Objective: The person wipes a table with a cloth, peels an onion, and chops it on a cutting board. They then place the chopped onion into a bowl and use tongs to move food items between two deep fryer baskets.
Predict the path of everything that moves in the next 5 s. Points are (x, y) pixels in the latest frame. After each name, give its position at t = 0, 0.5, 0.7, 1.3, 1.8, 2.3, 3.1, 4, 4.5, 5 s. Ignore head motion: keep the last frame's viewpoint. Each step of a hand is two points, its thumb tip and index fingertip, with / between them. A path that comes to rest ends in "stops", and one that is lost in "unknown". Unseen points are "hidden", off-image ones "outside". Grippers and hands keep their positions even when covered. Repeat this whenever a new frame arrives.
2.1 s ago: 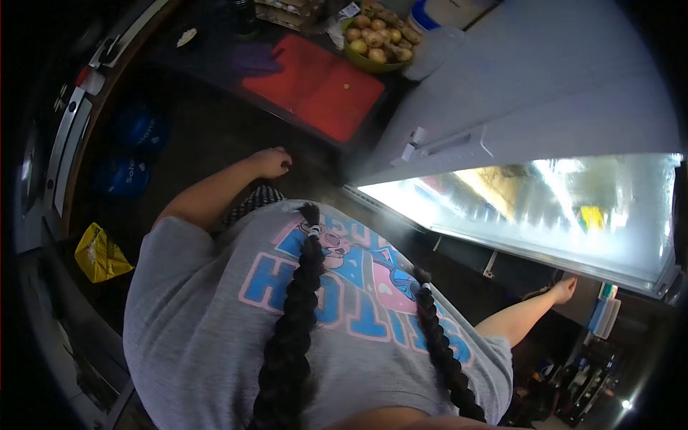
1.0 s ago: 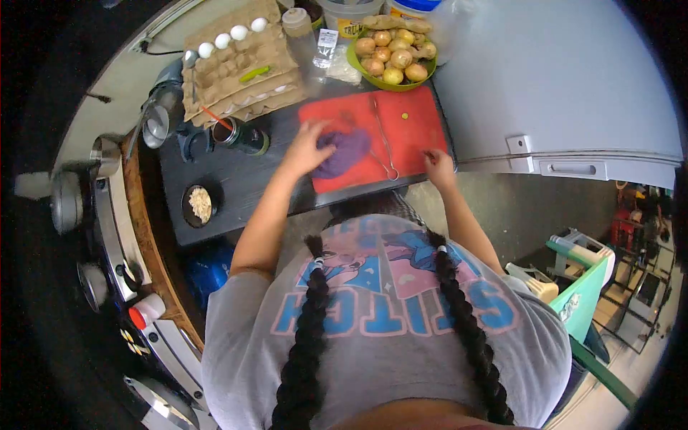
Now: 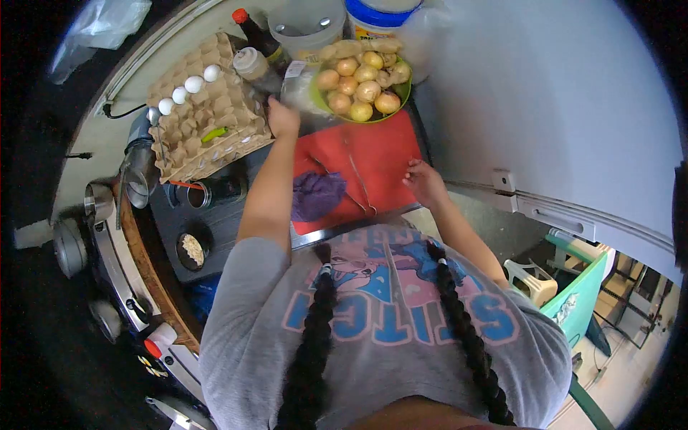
purple cloth: (317, 195) (317, 195) (317, 195) (317, 195) (317, 195) (317, 195) (281, 245) (269, 273) (269, 273) (290, 230)
metal tongs: (349, 181) (349, 181) (349, 181) (349, 181) (349, 181) (349, 181) (344, 190) (195, 141) (189, 149) (198, 123)
small clear plastic packet with label: (295, 81) (356, 131) (396, 147) (422, 103) (404, 97) (412, 97) (406, 94) stops
left hand: (291, 102)/(274, 96) (357, 148)/(366, 126) (379, 148)/(394, 131) (420, 123)/(419, 115) (402, 130)/(403, 105) (359, 214)/(364, 199) (278, 247)/(266, 234) (250, 324)/(246, 313) (250, 312)/(248, 304) (279, 219)/(281, 216)
right hand: (412, 162)/(411, 158) (396, 156)/(399, 135) (414, 156)/(417, 125) (447, 121)/(452, 116) (432, 99)/(423, 92) (410, 115)/(416, 102) (346, 218)/(355, 214) (181, 189)/(188, 178) (157, 185)/(133, 173) (302, 245)/(291, 233)

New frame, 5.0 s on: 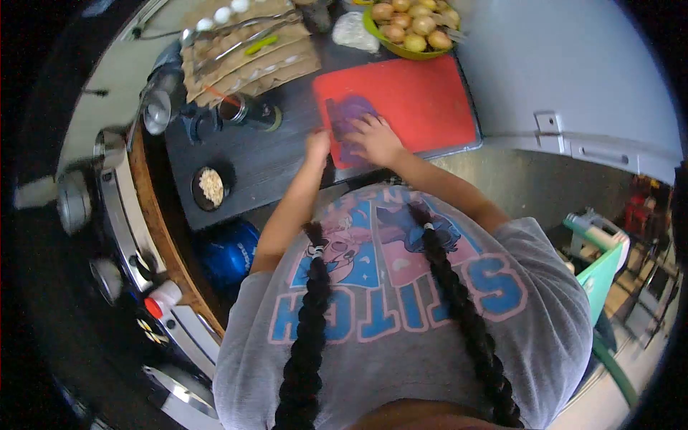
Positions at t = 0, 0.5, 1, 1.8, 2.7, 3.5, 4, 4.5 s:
purple cloth: (353, 120) (422, 114) (424, 74) (516, 68) (505, 84) (466, 53) (477, 64) (495, 59)
red cutting board: (396, 110) (414, 105) (407, 102) (408, 118) (300, 135) (243, 173) (255, 166) (281, 157)
left hand: (328, 126)/(329, 125) (404, 131)/(403, 109) (407, 125)/(400, 105) (395, 136)/(389, 124) (293, 130)/(294, 109) (225, 210)/(215, 184) (247, 189)/(243, 155) (269, 161)/(263, 140)
right hand: (357, 150)/(346, 133) (417, 139)/(412, 124) (418, 95)/(410, 85) (497, 69)/(500, 64) (488, 106)/(488, 89) (453, 68)/(452, 54) (447, 76)/(442, 64) (477, 63)/(479, 53)

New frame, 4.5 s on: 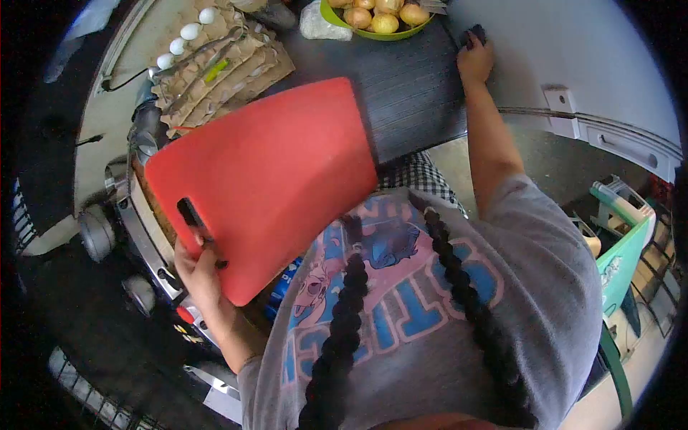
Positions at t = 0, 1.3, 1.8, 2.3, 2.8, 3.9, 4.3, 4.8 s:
purple cloth: (474, 38) hidden (343, 126) (291, 115) (296, 155) (316, 167) (238, 217) (176, 131)
red cutting board: (263, 181) (426, 99) (435, 96) stops
dark tumbler with orange straw: (229, 134) (229, 134) (233, 145) (204, 186) (205, 149) (215, 143) stops
small black bowl of chopped garlic: (215, 206) (215, 206) (215, 206) (215, 206) (215, 206) (224, 204) (209, 263) (214, 291)
left hand: (210, 244)/(198, 231) (349, 176)/(325, 165) (213, 189)/(178, 200) (167, 227)/(154, 217) (168, 195)/(151, 188) (199, 244)/(174, 231) (182, 286)/(160, 281) (182, 303)/(166, 298)
right hand: (455, 44)/(456, 30) (473, 212)/(467, 206) (293, 192)/(281, 161) (207, 177)/(202, 156) (233, 206)/(217, 196) (261, 231)/(240, 222) (197, 259)/(186, 258) (151, 193)/(145, 184)

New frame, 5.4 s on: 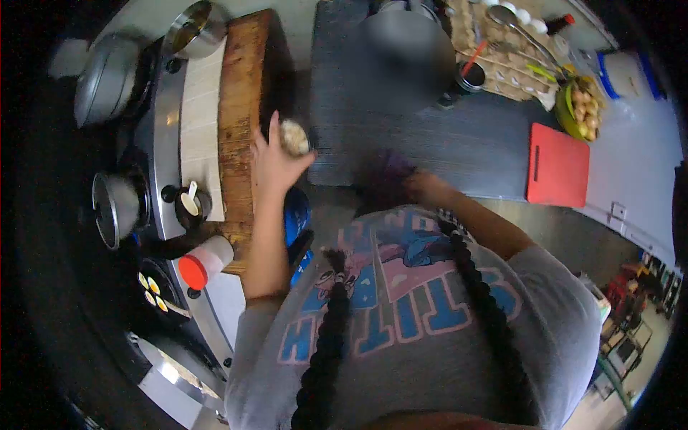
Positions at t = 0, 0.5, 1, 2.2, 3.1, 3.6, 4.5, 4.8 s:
purple cloth: (387, 175) (490, 184) (378, 107) (365, 133) stops
small black bowl of chopped garlic: (294, 138) (339, 62) (344, 51) hidden hidden hidden hidden (347, 59)
kitchen knife: (260, 316) (260, 316) (260, 316) (260, 316) (260, 316) (274, 327) (551, 274) (578, 224)
left hand: (310, 151)/(274, 109) (402, 62)/(374, 24) (411, 36)/(390, 19) (624, 232)/(621, 223) (365, 376)/(361, 373) (271, 358)/(264, 353) (551, 373)/(562, 374) (500, 410)/(502, 406)
right hand: (413, 194)/(409, 190) (533, 172)/(529, 174) (446, 129)/(440, 113) (571, 286)/(578, 272) (525, 309)/(522, 307) (442, 332)/(436, 330) (563, 333)/(554, 334) (580, 293)/(579, 288)

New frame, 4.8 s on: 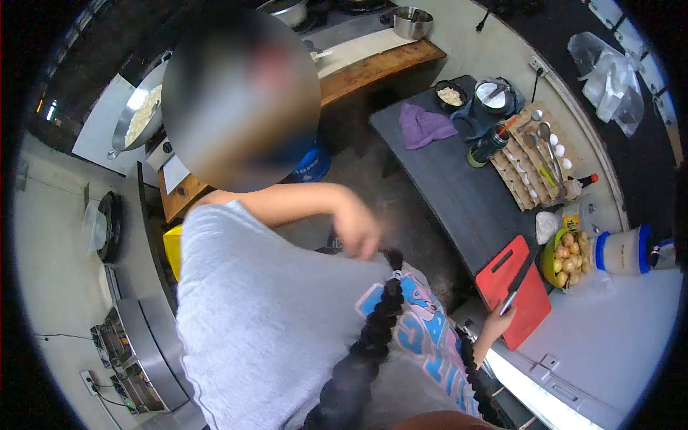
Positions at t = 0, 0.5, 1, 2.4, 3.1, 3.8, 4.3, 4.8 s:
red cutting board: (515, 290) (515, 290) (515, 290) (555, 255) (602, 279) (602, 279) (602, 279) (574, 262)
kitchen knife: (517, 283) (519, 306) (567, 280) (579, 249) (572, 296) (586, 301) (578, 292) (578, 287)
small yellow onion: hidden hidden hidden hidden (598, 269) (598, 269) (560, 279) (551, 233)
left hand: (345, 259)/(349, 263) (374, 309)/(374, 310) (514, 249)/(506, 248) (563, 219)/(566, 222) (605, 252)/(609, 254) (607, 257)/(612, 252) (564, 289)/(568, 284) (557, 236)/(560, 229)
right hand: (501, 296)/(500, 296) (499, 318)/(505, 321) (541, 293)/(551, 292) (562, 264)/(567, 263) (558, 309)/(557, 307) (570, 311)/(572, 310) (563, 304)/(564, 304) (564, 300)/(565, 300)

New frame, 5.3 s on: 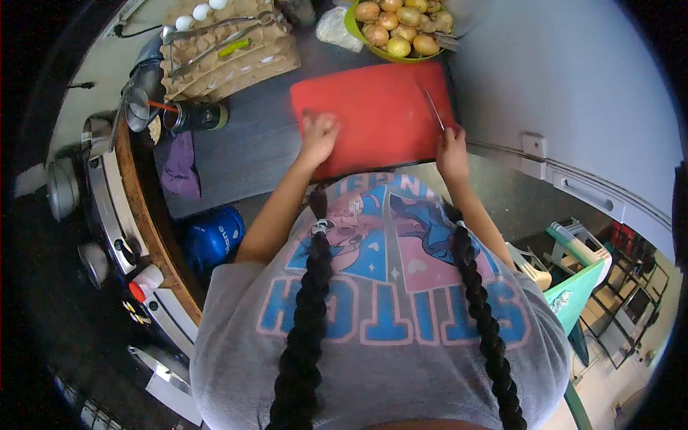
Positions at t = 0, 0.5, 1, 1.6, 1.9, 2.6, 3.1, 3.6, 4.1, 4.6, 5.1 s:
kitchen knife: (435, 112) (379, 133) (369, 131) (345, 111) (350, 115) (387, 98) (386, 138) (399, 141) (401, 130) (408, 120) (402, 121)
small yellow onion: (323, 124) (347, 116) (342, 113) (337, 109) (336, 107) (345, 99) (345, 99) (345, 99) (345, 99) (356, 91) (368, 107)
left hand: (335, 125)/(330, 109) (353, 113)/(344, 107) (343, 109)/(337, 108) (336, 110)/(328, 108) (339, 106)/(332, 106) (289, 145)/(294, 147) (249, 157)/(248, 151) (249, 198)/(238, 191) (269, 135)/(268, 144) (363, 95)/(360, 77) (362, 108)/(364, 94)
right hand: (443, 134)/(447, 126) (394, 152)/(396, 144) (388, 153)/(389, 145) (362, 125)/(363, 119) (368, 130)/(368, 126) (393, 127)/(399, 124) (402, 160)/(406, 154) (413, 163)/(416, 158) (411, 153)/(414, 146) (413, 139)/(410, 138) (413, 140)/(416, 130)

